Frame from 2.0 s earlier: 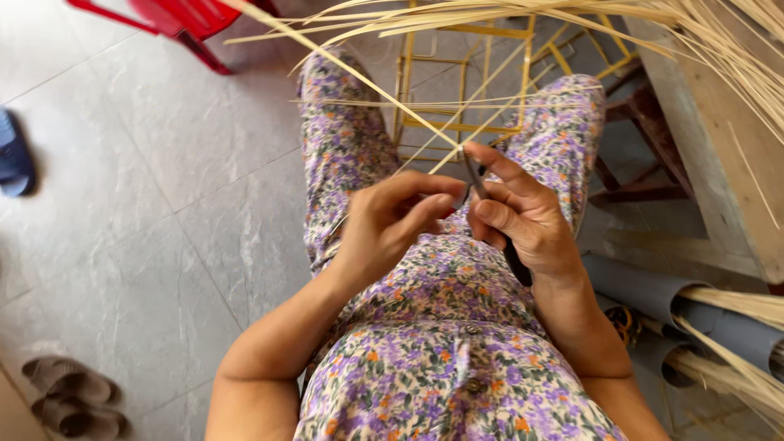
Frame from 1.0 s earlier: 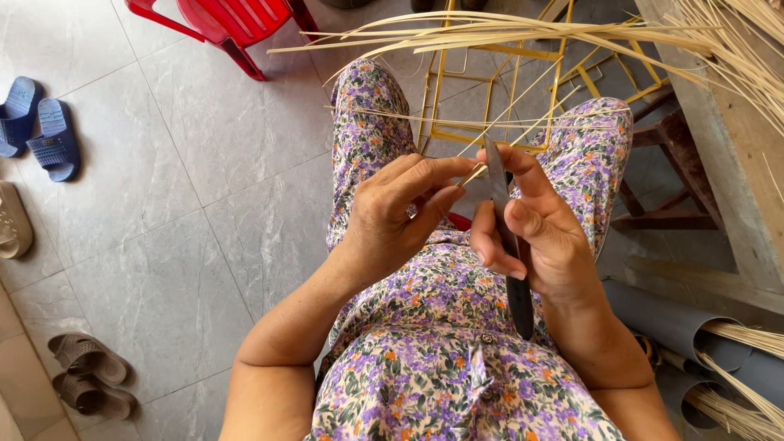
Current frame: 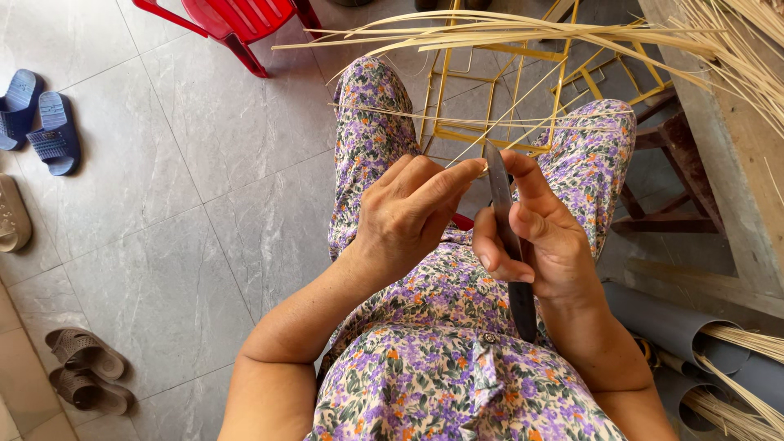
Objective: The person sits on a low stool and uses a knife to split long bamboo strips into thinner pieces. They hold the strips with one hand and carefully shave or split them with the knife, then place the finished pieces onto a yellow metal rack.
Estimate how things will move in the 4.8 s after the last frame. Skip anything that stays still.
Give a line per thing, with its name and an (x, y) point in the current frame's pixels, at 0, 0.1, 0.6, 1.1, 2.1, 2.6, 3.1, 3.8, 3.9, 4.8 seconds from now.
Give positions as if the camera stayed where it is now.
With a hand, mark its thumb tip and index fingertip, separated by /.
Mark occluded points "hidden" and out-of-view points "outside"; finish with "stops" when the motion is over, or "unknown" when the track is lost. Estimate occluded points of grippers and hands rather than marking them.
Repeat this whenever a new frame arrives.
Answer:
black-handled knife: (511, 241) (511, 242) (508, 238) (495, 233) (499, 239) (501, 241) (500, 237) (496, 232) stops
long bamboo strip: (447, 187) (447, 188) (447, 190) (442, 193) (433, 204) (433, 204) (440, 198) (431, 206) (429, 206) (408, 212)
left hand: (459, 189)/(478, 159) (457, 190)/(477, 159) (457, 192)/(480, 161) (461, 177)/(467, 164) (457, 180)/(467, 158) (457, 178)/(466, 158) (456, 181)/(468, 156) (468, 189)/(466, 175) (464, 190)/(466, 175) (457, 196)/(462, 182)
right hand: (529, 205)/(499, 159) (527, 205)/(498, 160) (526, 203)/(499, 161) (514, 195)/(489, 153) (518, 212)/(491, 157) (520, 214)/(492, 157) (517, 211)/(493, 158) (514, 208)/(493, 171) (512, 207)/(490, 172) (512, 196)/(494, 178)

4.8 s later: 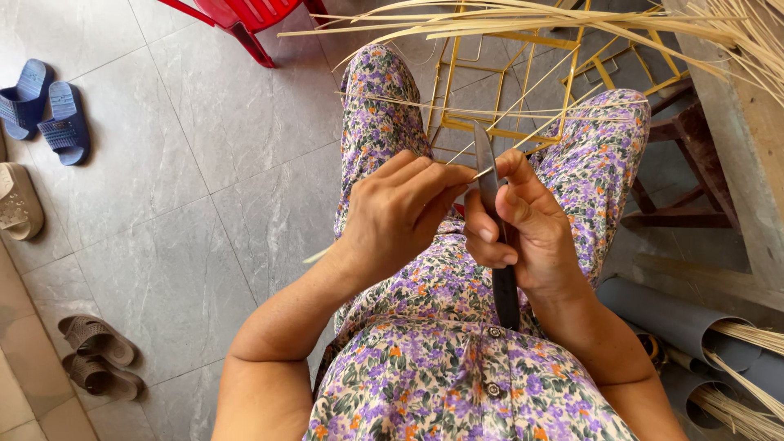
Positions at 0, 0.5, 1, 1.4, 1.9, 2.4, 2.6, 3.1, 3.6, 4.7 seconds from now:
black-handled knife: (496, 225) (491, 220) (489, 218) (491, 222) (491, 227) (486, 220) (487, 219) (481, 215) (477, 227) (433, 241)
long bamboo strip: (410, 206) (423, 203) (425, 192) (411, 201) (407, 207) (450, 188) (455, 184) (464, 170) (478, 153) (409, 110)
left hand: (460, 189)/(466, 174) (465, 188)/(467, 173) (458, 184)/(462, 169) (456, 183)/(459, 174) (458, 193)/(459, 181) (457, 186)/(457, 175) (454, 185)/(453, 174) (456, 183)/(454, 172) (490, 155)/(473, 141) unknown
right hand: (518, 189)/(498, 171) (512, 185)/(495, 165) (503, 182)/(484, 160) (506, 187)/(481, 165) (503, 186)/(480, 165) (498, 174)/(480, 167) (500, 176)/(479, 169) (490, 174)/(469, 166) (478, 172)/(447, 163) (383, 185)/(383, 194)

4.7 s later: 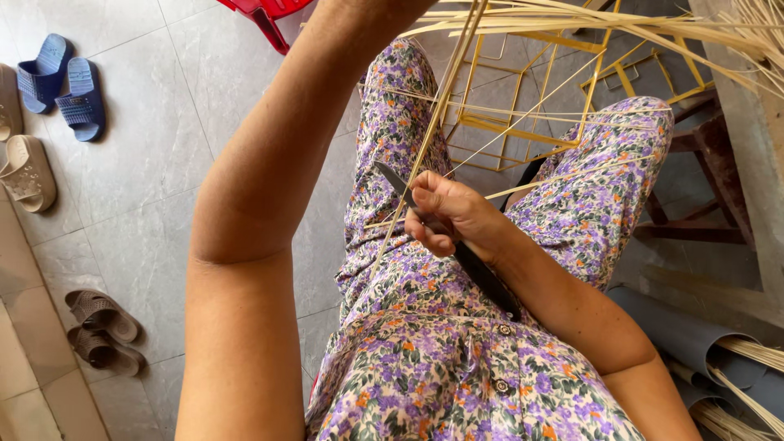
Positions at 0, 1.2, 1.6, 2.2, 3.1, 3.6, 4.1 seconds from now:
black-handled knife: (451, 241) (541, 219) (610, 227) (584, 224) (715, 268) (632, 227) (572, 252)
long bamboo strip: (439, 108) hidden (550, 88) (437, 89) (214, 145) (341, 166) (504, 192)
right hand: (406, 181)/(405, 190) (522, 170)/(502, 162) (594, 217)/(586, 166) (597, 171)/(568, 169) outside/(732, 209) (677, 205)/(644, 156) (603, 227)/(569, 162)

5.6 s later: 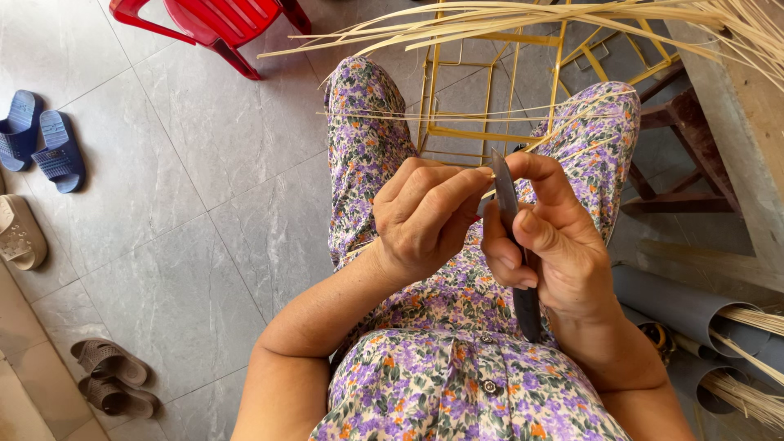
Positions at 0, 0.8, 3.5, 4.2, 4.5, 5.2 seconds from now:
black-handled knife: (517, 245) (505, 240) (540, 200) (624, 206) (640, 205) (647, 212)
long bamboo strip: (429, 211) (421, 201) hidden (442, 135) hidden hidden
bunch of thin bamboo strips: (472, 118) (472, 118) (472, 118) (483, 120) (511, 138) (487, 169)
right hand: (531, 214)/(500, 169) (517, 200)/(493, 163) (546, 136)/(538, 124) (666, 148)/(658, 130) (686, 149)/(682, 133) (695, 168)/(688, 158)

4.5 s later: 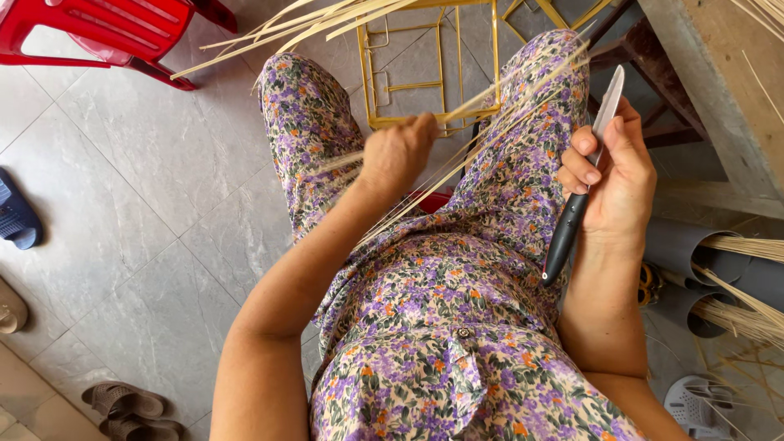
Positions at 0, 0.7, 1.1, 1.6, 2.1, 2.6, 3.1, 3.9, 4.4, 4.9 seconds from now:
black-handled knife: (584, 176) (593, 181) (592, 183) (576, 188) (572, 191) (487, 221) (474, 228) (436, 255) (433, 252) (429, 254)
bunch of thin bamboo strips: (447, 123) (431, 159) (414, 166) stops
long bamboo strip: hidden hidden hidden hidden hidden (337, 115) (323, 193) (364, 203) (353, 203) (353, 203)
left hand: (439, 132)/(425, 131) (429, 164)/(437, 151) (423, 145)/(412, 117) (364, 21)/(359, 9) (369, 41)/(361, 40) (392, 132)/(397, 119) (388, 204)/(381, 174) (373, 203)/(366, 172) (368, 190)/(364, 170) (370, 186)/(361, 165)
right hand: (620, 110)/(615, 93) (633, 127)/(626, 117) (633, 127)/(623, 116) (611, 133)/(600, 113) (606, 134)/(586, 107) (481, 195)/(469, 132) (465, 199)/(436, 144) (441, 213)/(400, 158) stops

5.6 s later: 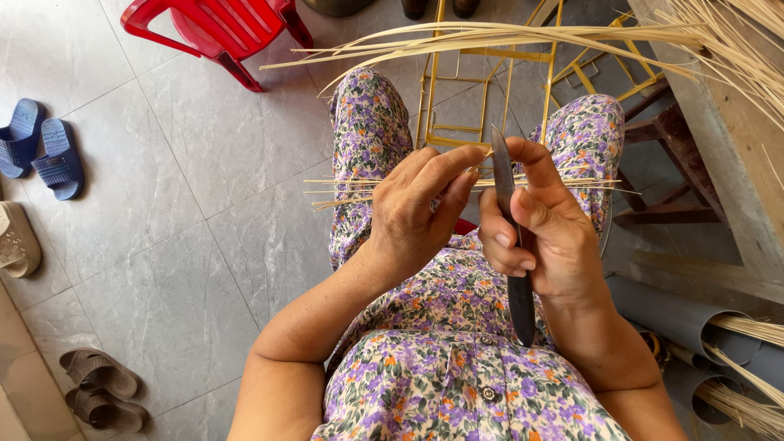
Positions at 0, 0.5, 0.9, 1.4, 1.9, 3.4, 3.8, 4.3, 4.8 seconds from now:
black-handled knife: (512, 235) (505, 233) (527, 228) (535, 226) (533, 225) (541, 223) (532, 205) (554, 215) (640, 198)
long bamboo strip: (451, 184) (436, 197) (448, 201) (472, 173) (510, 134) (413, 77) (439, 72) (480, 138) (477, 154)
left hand: (470, 172)/(476, 149) (476, 170)/(471, 156) (470, 194)/(474, 182) (463, 191)/(470, 179) (465, 184)/(475, 172) (361, 9)/(364, 16) (455, 97)/(451, 87) (477, 117)/(478, 107) (467, 121)/(473, 116)
right hand: (531, 193)/(507, 146) (520, 187)/(497, 146) (545, 177)/(520, 133) (546, 171)/(517, 132) (539, 169)/(509, 136) (530, 173)/(507, 159) (492, 196)/(494, 193) (525, 184)/(525, 193) (604, 178)/(599, 178)

